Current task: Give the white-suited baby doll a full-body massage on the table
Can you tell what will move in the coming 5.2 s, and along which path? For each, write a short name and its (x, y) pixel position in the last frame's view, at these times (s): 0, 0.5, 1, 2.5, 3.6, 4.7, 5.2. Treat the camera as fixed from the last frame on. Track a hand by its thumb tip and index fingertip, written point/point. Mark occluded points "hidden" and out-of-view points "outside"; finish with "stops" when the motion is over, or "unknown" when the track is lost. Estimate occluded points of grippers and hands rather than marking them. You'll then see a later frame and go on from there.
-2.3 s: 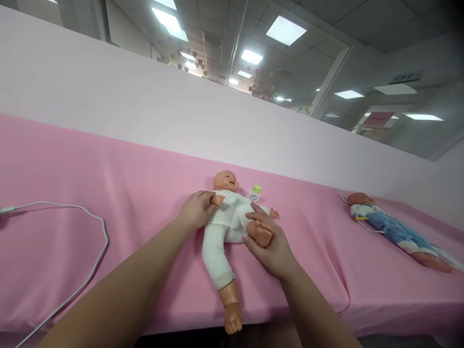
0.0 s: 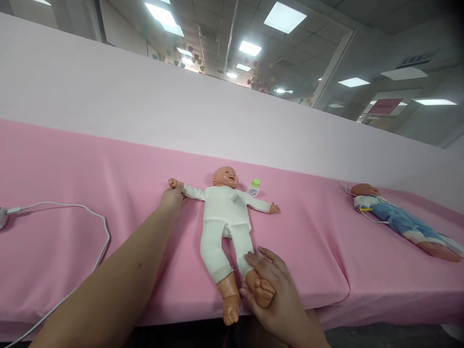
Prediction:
left hand: (181, 183)/(183, 186) (213, 194)/(212, 188) (213, 197)/(212, 189) (215, 201)/(215, 191) (214, 196)/(212, 190) (187, 182)/(187, 186) (191, 183)/(189, 186)
right hand: (246, 289)/(246, 259) (247, 247)/(249, 222) (229, 235)/(234, 212) (231, 231)/(233, 212) (246, 253)/(244, 231) (249, 282)/(243, 257) (248, 286)/(243, 256)

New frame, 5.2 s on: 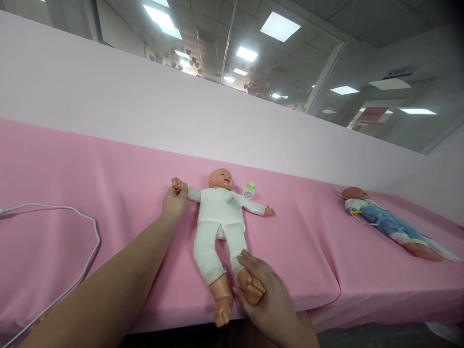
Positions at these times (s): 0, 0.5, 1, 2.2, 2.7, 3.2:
left hand: (186, 185)/(184, 188) (211, 199)/(209, 193) (209, 205)/(212, 196) (174, 186)/(164, 185) (173, 189)/(159, 183) (228, 206)/(215, 194)
right hand: (242, 289)/(237, 259) (238, 276)/(240, 241) (228, 232)/(230, 208) (249, 335)/(249, 281) (251, 238)/(248, 226) (247, 217)/(240, 218)

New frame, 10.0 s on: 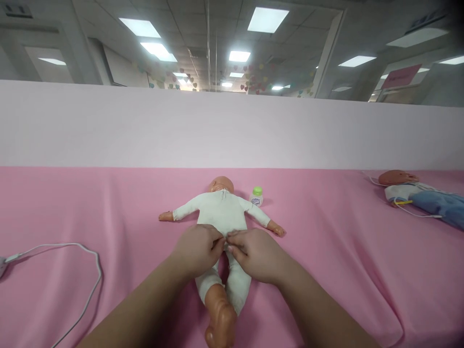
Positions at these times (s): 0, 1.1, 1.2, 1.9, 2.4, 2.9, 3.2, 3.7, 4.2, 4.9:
white-suited baby doll: (223, 224) (224, 226) (224, 227) (225, 229) (225, 236) (226, 238) (225, 237) (224, 245) stops
left hand: (222, 240)/(217, 253) (218, 233)/(222, 233) (221, 236)/(219, 244) (221, 235)/(225, 231) (220, 232)/(218, 242) (222, 239)/(224, 242) (221, 240)/(226, 218) (221, 233)/(219, 243) (221, 235)/(224, 223) (219, 238)/(224, 217)
right hand: (234, 247)/(229, 257) (233, 236)/(230, 240) (231, 241)/(231, 245) (232, 236)/(229, 234) (230, 235)/(231, 243) (232, 238)/(234, 249) (234, 234)/(226, 222) (230, 237)/(226, 237) (228, 237)/(224, 227) (228, 241)/(226, 216)

